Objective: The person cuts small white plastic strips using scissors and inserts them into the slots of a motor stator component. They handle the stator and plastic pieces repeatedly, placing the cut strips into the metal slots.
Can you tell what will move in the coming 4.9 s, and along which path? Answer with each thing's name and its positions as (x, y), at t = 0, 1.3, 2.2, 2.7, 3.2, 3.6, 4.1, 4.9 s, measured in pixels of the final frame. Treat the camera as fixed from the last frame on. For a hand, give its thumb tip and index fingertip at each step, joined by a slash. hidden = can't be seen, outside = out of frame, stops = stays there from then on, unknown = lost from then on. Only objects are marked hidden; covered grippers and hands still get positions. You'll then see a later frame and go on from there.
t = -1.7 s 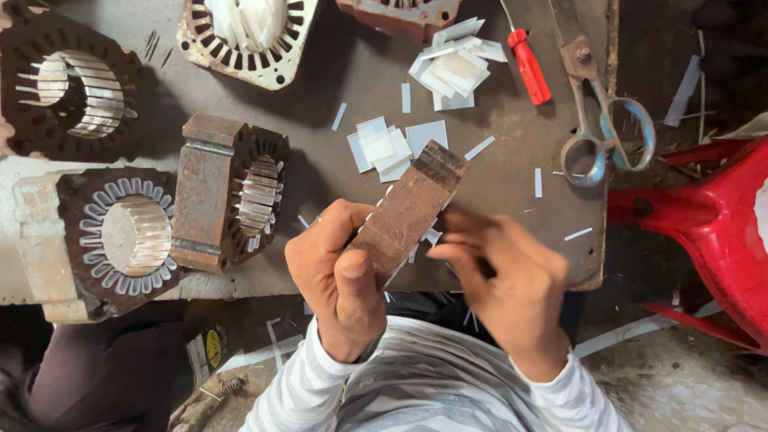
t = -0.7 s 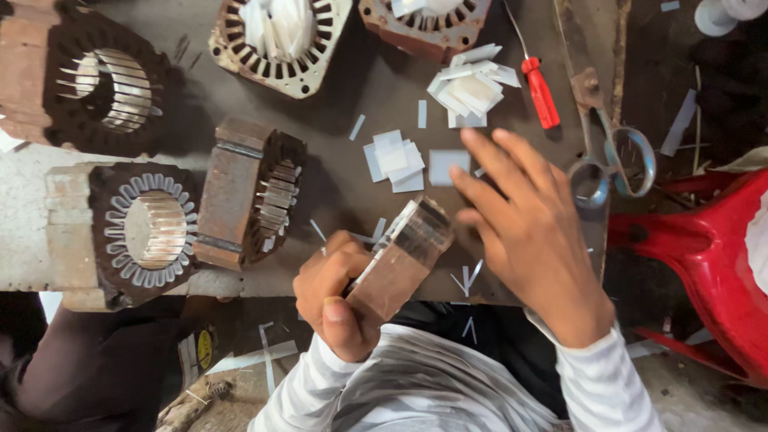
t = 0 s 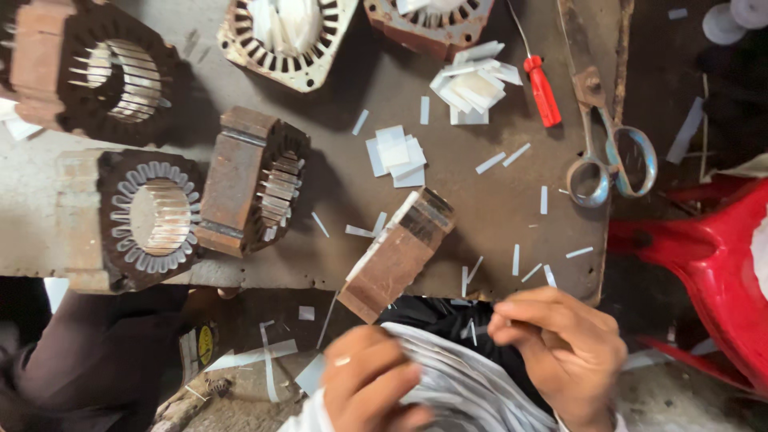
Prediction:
rusty stator with barcode label: (397, 254) (397, 254) (428, 256) (434, 238) (437, 239) (434, 250) (429, 291) (421, 287)
white plastic piece: hidden (483, 320) (467, 274) (461, 257) hidden hidden hidden hidden
white plastic piece: hidden hidden hidden hidden hidden hidden (404, 151) (415, 114)
left hand: (445, 411)/(416, 363) (327, 344)/(321, 288) (360, 283)/(385, 286) (372, 259)/(393, 275) (376, 263)/(397, 278) (367, 260)/(395, 277) (359, 334)/(390, 308) (349, 325)/(387, 304)
right hand: (506, 319)/(510, 303) (492, 312)/(499, 301) (479, 272)/(487, 266) (460, 253)/(468, 242) (461, 261)/(472, 247) (468, 245)/(489, 236) (441, 182)/(414, 153) (425, 99)/(419, 86)

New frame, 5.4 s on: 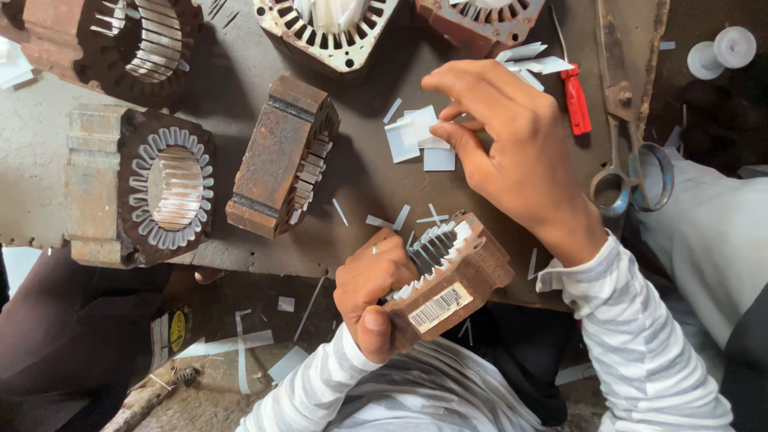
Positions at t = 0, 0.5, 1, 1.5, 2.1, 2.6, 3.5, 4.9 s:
rusty stator with barcode label: (446, 280) (449, 282) (454, 269) (464, 251) (452, 251) (452, 251) (452, 251) (480, 219)
white plastic piece: (439, 157) (475, 181) (495, 201) (503, 250) (513, 311) (502, 327) (471, 335) (478, 255)
left hand: (376, 311)/(404, 293) (380, 316)/(409, 296) (398, 295)/(416, 286) (406, 280)/(423, 255) (510, 344)/(498, 303) (484, 330)/(487, 314) (456, 334)/(465, 329) (480, 237)/(459, 237)
right hand: (444, 124)/(435, 85) (498, 215)/(471, 188) (507, 223)/(511, 208) (506, 220)/(501, 196) (530, 298)/(543, 276) (524, 315)/(527, 315) (485, 331)/(487, 314) (470, 260)/(492, 235)

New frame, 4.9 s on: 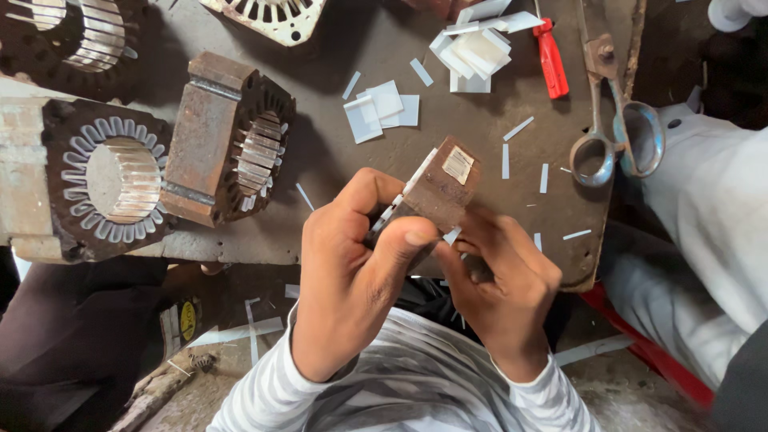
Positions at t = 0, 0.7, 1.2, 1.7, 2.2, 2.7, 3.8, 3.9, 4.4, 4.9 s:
rusty stator with barcode label: (432, 198) (426, 201) (419, 199) (436, 177) (404, 185) (134, 169) (140, 170) stops
rusty stator with dark groove: (228, 139) (228, 139) (228, 139) (216, 147) (184, 291) (128, 394) (300, 167) stops
white plastic piece: hidden hidden hidden hidden hidden hidden (430, 251) (432, 264) (483, 262) (466, 222)
left hand: (433, 218)/(418, 219) (414, 205)/(403, 219) (389, 210)/(402, 220) (217, 192)/(143, 153) (201, 273)/(107, 264) (105, 375)/(39, 347) (237, 152)/(256, 181) (244, 149)/(236, 152) (486, 269)/(493, 244) (460, 217)/(478, 205)
right hand: (442, 243)/(462, 215) (439, 211)/(480, 183) (438, 261)/(452, 222) (428, 262)/(430, 196) (394, 258)/(385, 202) (103, 233)/(125, 211) (428, 300)/(431, 266) (435, 285)/(438, 272) (497, 262)/(497, 248) (603, 172)/(636, 161)

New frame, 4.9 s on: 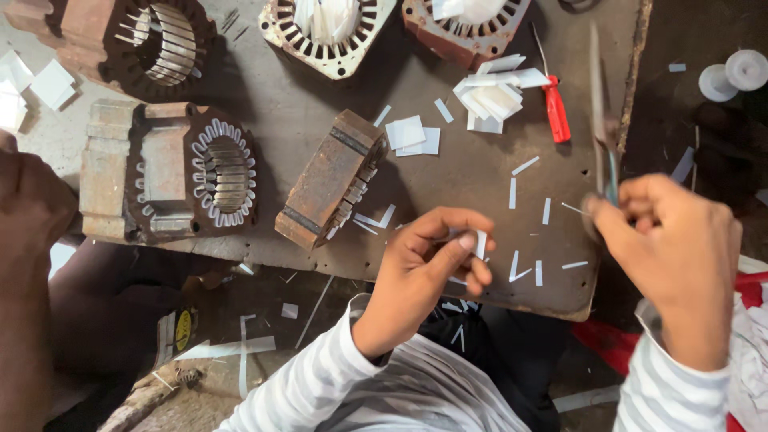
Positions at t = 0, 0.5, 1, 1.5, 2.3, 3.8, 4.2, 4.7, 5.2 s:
large scissors with blue handles: (605, 138) (536, 335) (488, 330) (501, 324) (508, 326) (507, 321) (527, 319) (534, 321) (535, 322)
pile of white plastic pieces: (493, 92) (493, 92) (493, 92) (493, 92) (493, 92) (493, 92) (493, 92) (486, 117) (488, 116)
white plastic piece: (475, 244) (466, 206) (478, 212) (493, 231) (484, 220) hidden hidden hidden hidden
left hand: (470, 238)/(486, 229) (477, 210)/(487, 193) (487, 216)/(492, 184) (501, 234)/(509, 211) (483, 216)/(495, 203) (458, 179)/(475, 151) (518, 137)/(547, 76) (484, 176)/(484, 155) (503, 173)/(519, 145)
right hand: (600, 211)/(629, 204) (499, 415)/(498, 378) (482, 408)/(471, 391) (481, 408)/(481, 390) (503, 407)/(485, 387) (469, 372)/(478, 383) (491, 372)/(491, 380) (493, 366)/(494, 374) (499, 364)/(494, 372)

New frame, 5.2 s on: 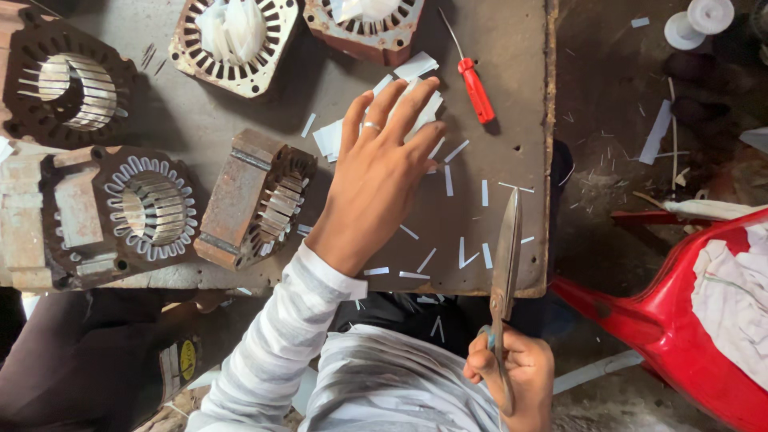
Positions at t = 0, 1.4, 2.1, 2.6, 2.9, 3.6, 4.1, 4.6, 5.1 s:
large scissors with blue handles: (502, 302) (466, 314) (460, 315) (466, 307) (483, 309) (462, 321) (465, 314) (486, 304) (497, 301)
pile of white plastic pieces: (408, 106) (388, 124) stops
white plastic piece: hidden (410, 195) (421, 200) (426, 215) (431, 229) (410, 208) (430, 225) hidden hidden
left hand: (430, 160)/(436, 130) (420, 195)/(431, 175) (427, 200)/(433, 174) (440, 215)/(446, 188) (433, 216)/(428, 206) (417, 208)/(424, 177) (439, 225)/(449, 199) (367, 181)/(375, 150) (412, 216)/(401, 194)
right hand: (472, 351)/(473, 358) (457, 401)/(449, 370) (457, 397)/(450, 374) (450, 369)/(459, 377) (459, 376)/(462, 370) (459, 409)/(453, 380) (449, 397)/(452, 371) (458, 359)/(466, 369) (467, 355)/(472, 363)

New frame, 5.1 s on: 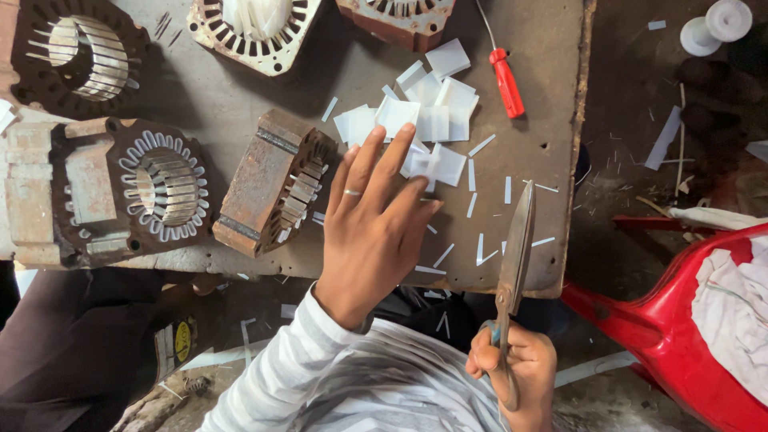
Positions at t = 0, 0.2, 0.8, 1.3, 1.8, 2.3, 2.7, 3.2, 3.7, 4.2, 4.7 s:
large scissors with blue handles: (508, 296) (507, 296) (502, 298) (489, 299) (465, 308) (476, 306) (475, 302) (479, 310) (459, 313) (470, 304) (498, 297)
white plastic piece: (419, 172) (412, 189) (408, 242) (406, 213) (424, 188) (450, 214) (439, 195) (430, 203) (426, 195) (435, 216) (326, 117)
left hand: (432, 206)/(422, 182) (433, 224)/(409, 200) (416, 292)/(408, 252) (409, 208)/(419, 195) (426, 188)/(435, 163) (460, 215)/(471, 187) (431, 197)/(444, 179) (422, 198)/(440, 178) (430, 197)/(435, 165) (447, 216)/(454, 195) (376, 180)/(386, 132)
right hand: (477, 349)/(478, 357) (476, 348)/(478, 356) (475, 356)/(475, 354) (470, 375)/(465, 360) (463, 396)/(455, 369) (461, 389)/(460, 360) (450, 369)/(465, 365) (468, 396)/(463, 371) (455, 396)/(452, 369) (439, 370)/(458, 365) (464, 351)/(475, 361)

